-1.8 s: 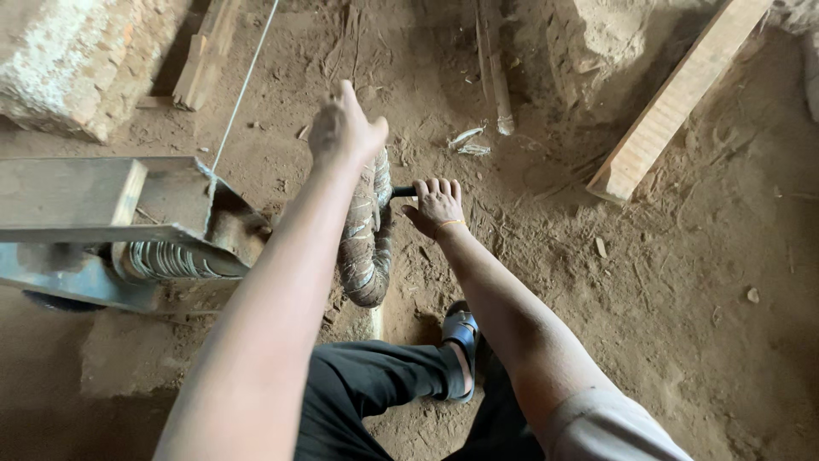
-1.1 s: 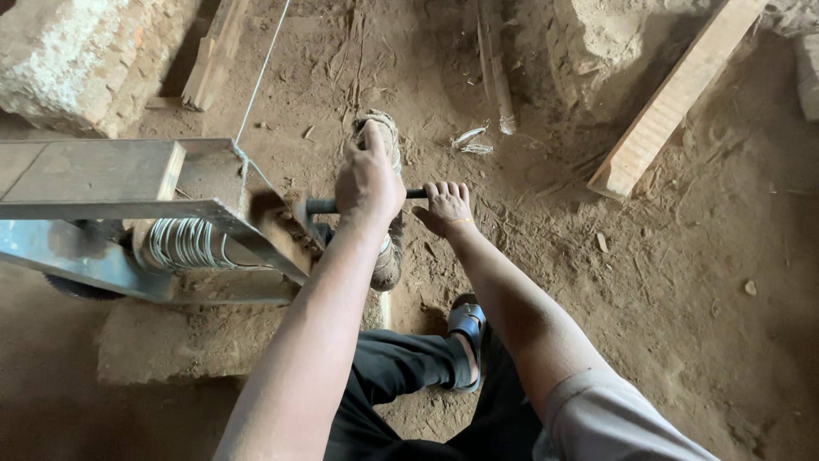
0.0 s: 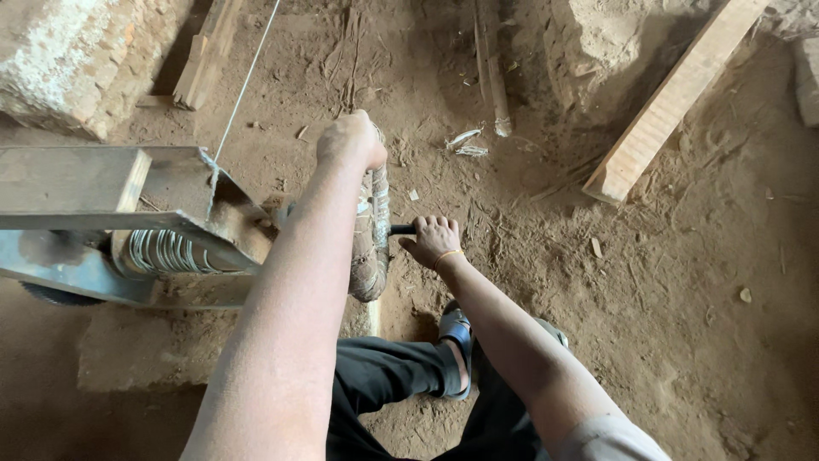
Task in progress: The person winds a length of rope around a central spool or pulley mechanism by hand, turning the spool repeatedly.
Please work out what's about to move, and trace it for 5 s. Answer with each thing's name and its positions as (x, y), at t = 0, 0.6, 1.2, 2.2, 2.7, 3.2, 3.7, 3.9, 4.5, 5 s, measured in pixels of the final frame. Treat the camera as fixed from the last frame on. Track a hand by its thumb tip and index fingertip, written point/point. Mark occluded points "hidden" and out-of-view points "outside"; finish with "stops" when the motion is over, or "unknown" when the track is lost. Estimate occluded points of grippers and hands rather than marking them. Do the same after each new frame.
left hand: (369, 156)/(357, 136) (367, 158)/(361, 147) (371, 162)/(359, 151) (367, 215)/(331, 159) (348, 197)/(333, 149) (360, 176)/(330, 139) (358, 178)/(333, 142) (360, 177)/(335, 142) (358, 159)/(348, 152) (362, 153)/(350, 143)
right hand: (400, 240)/(417, 225) (397, 239)/(418, 239) (395, 248)/(416, 250) (393, 251)/(413, 250) (390, 260)/(412, 255) (392, 267)/(413, 265) (394, 270)/(412, 265) (394, 272)/(411, 267) (393, 278)/(414, 274) (392, 281)/(417, 285)

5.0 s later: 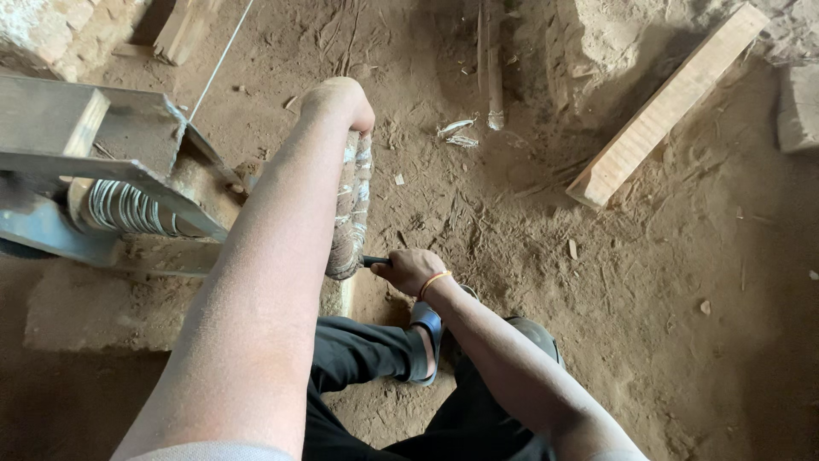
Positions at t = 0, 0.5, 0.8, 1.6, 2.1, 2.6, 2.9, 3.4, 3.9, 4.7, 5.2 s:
rope-wrapped handwheel with crank handle: (349, 190) (349, 197) (344, 195) (343, 193) (347, 188) (347, 188) (344, 191) (343, 192) (339, 188) (331, 196) (333, 197)
left hand: (353, 131)/(342, 119) (351, 133)/(340, 125) (348, 123)/(334, 94) (338, 164)/(331, 101) (351, 144)/(340, 111) (356, 139)/(344, 128) (352, 137)/(345, 127) (353, 135)/(341, 129) (355, 178)/(317, 105) (342, 163)/(315, 103) (344, 162)/(323, 104)
right hand: (371, 268)/(396, 274) (368, 269)/(402, 280) (365, 267)/(401, 278) (365, 271)/(399, 279) (368, 277)/(400, 283) (369, 280)/(397, 282) (369, 280)/(394, 277) (371, 277)/(391, 277) (368, 273)/(387, 272) (362, 277)/(376, 271) (364, 274)/(376, 269)

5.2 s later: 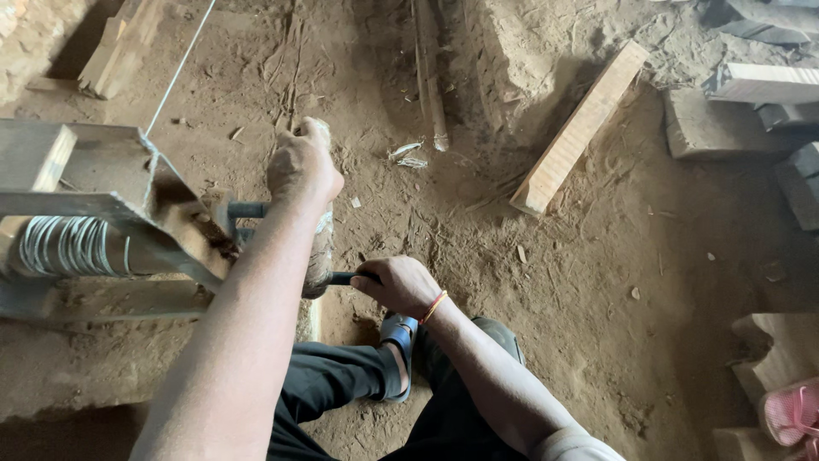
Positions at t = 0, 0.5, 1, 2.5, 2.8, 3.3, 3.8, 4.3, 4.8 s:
left hand: (323, 176)/(299, 121) (327, 174)/(304, 123) (320, 162)/(300, 124) (328, 151)/(318, 140) (325, 146)/(319, 147) (310, 129)/(290, 115) (298, 284)/(309, 261) (294, 261)/(314, 246) (295, 257)/(291, 279)
right hand: (352, 283)/(361, 278) (378, 285)/(400, 283) (378, 275)/(388, 266) (389, 254)/(392, 252) (396, 232)/(396, 242) (398, 228)/(395, 243) (401, 228)/(397, 243) (397, 197)/(393, 215) (397, 184)/(392, 205)

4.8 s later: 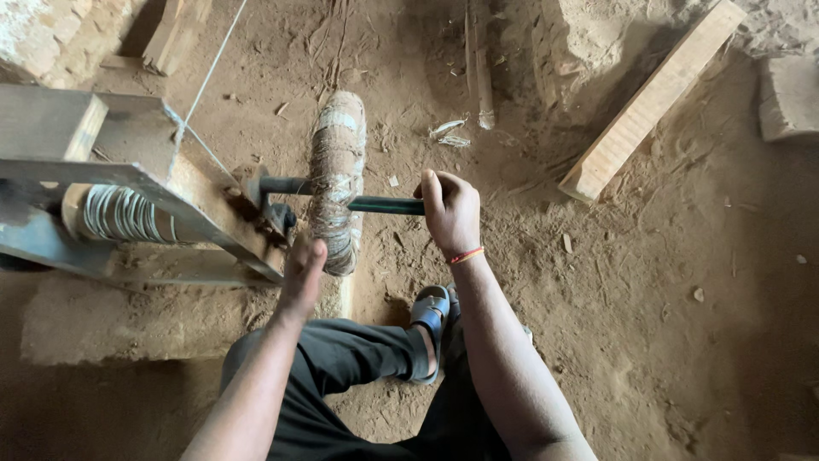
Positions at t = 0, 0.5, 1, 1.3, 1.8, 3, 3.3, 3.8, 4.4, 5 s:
left hand: (322, 242)/(319, 262) (321, 261)/(333, 224) (316, 236)/(345, 229) (321, 234)/(350, 248) (318, 267)/(342, 220) (317, 228)/(350, 243) (319, 249)/(335, 250) (327, 263)/(343, 244) (327, 258)/(346, 245) (326, 236)/(347, 250)
right hand: (427, 172)/(421, 194) (424, 171)/(418, 193) (427, 141)/(417, 166) (431, 130)/(424, 154) (433, 125)/(429, 149) (439, 106)/(429, 127) (433, 103)/(430, 122) (438, 97)/(435, 117) (353, 140)/(380, 131) (359, 131)/(382, 125)

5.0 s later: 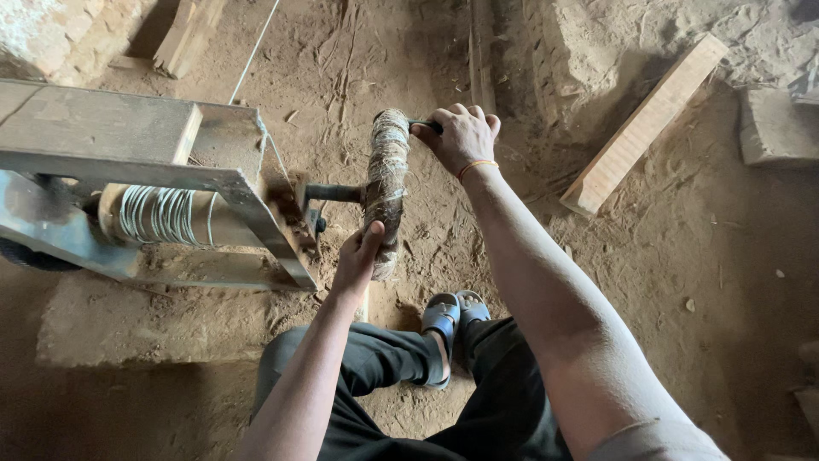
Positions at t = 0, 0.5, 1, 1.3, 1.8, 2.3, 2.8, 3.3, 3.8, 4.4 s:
left hand: (376, 227)/(389, 242) (387, 275)/(377, 243) (387, 271)/(381, 253) (396, 257)/(383, 245) (393, 238)/(384, 239) (396, 237)/(340, 200) (405, 215)/(361, 180) (406, 198)/(363, 171) (412, 194)/(369, 160) (406, 172)/(368, 163)
right hand: (412, 130)/(429, 126) (412, 131)/(431, 129) (411, 128)/(428, 127) (408, 127)/(426, 128) (405, 127)/(422, 133) (405, 120)/(421, 127) (405, 124)/(422, 133) (404, 131)/(420, 139) (414, 135)/(428, 133) (411, 141)/(422, 144)

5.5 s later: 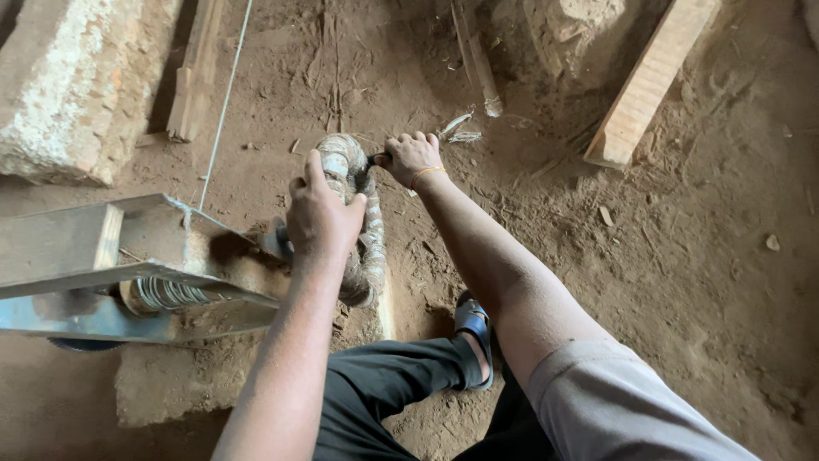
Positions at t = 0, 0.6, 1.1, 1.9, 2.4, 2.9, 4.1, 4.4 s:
left hand: (359, 198)/(303, 150) (345, 186)/(310, 143) (345, 171)/(318, 141) (348, 166)/(325, 146) (353, 167)/(328, 148) (353, 166)/(334, 150) (359, 206)/(318, 146) (338, 191)/(315, 134)
right hand: (376, 160)/(391, 155) (380, 172)/(391, 153) (382, 181)/(394, 160) (385, 191)/(398, 176) (386, 194)/(399, 178) (388, 203)/(399, 189) (394, 205)/(405, 196) (393, 207)/(405, 194)

